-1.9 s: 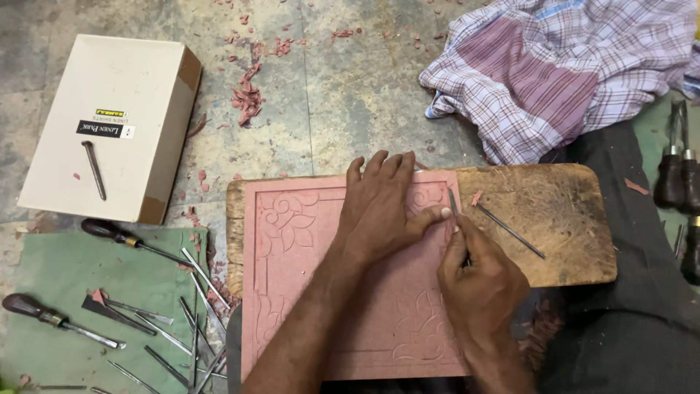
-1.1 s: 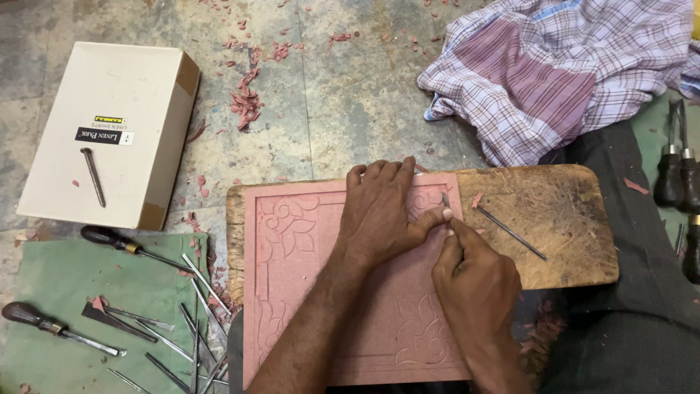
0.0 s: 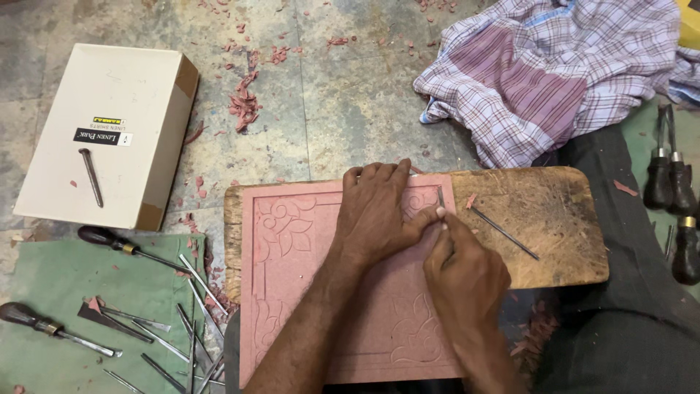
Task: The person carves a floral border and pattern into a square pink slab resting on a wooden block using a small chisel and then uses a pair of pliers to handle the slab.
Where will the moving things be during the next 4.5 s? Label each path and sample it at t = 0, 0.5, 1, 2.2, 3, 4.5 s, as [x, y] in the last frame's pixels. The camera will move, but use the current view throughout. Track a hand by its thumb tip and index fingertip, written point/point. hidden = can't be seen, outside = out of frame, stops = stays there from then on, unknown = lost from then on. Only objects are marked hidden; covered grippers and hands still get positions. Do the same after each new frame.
small steel carving chisel: [442, 206] [489, 202] [481, 222] [446, 214] [441, 201] [573, 294]
left hand: [442, 212]/[400, 161] [452, 229]/[455, 187] [442, 211]/[392, 161] [442, 211]/[388, 157] [437, 202]/[388, 158] [478, 247]/[487, 232]
right hand: [444, 231]/[446, 215] [496, 224]/[494, 202] [479, 236]/[477, 212] [447, 234]/[451, 216] [452, 224]/[446, 209] [594, 331]/[596, 328]

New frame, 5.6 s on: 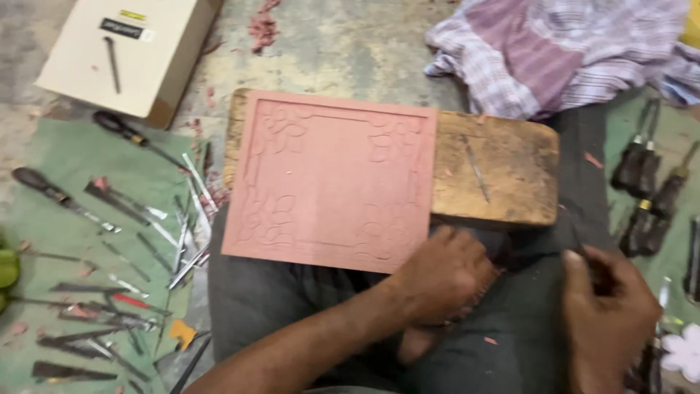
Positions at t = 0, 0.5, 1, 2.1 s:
small steel carving chisel: [579, 245] [512, 174] [394, 266] hidden
thin dark metal carving rod: [477, 171] [497, 165] hidden hidden
square pink carved slab: [332, 178] [332, 178] [332, 178] [355, 182]
left hand: [475, 296]/[483, 274] [443, 309]/[439, 298] [407, 267]/[419, 260] [251, 198]/[245, 188]
right hand: [575, 261]/[588, 257] [507, 188]/[520, 177] [438, 297]/[436, 263] unknown

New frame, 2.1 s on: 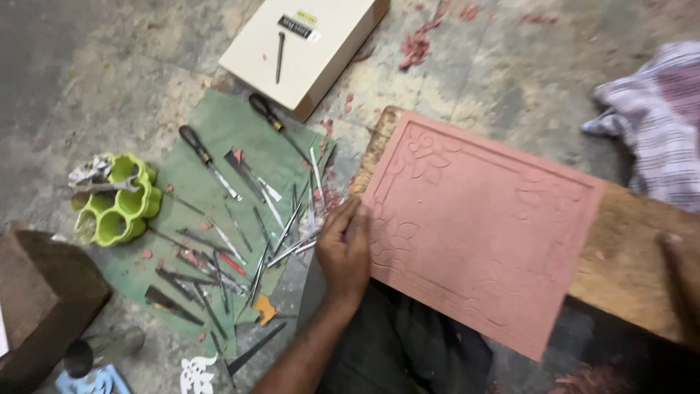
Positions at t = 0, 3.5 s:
worn wooden block: [596, 246] [576, 330]
left hand: [361, 213]/[354, 200] [407, 151]/[393, 135]

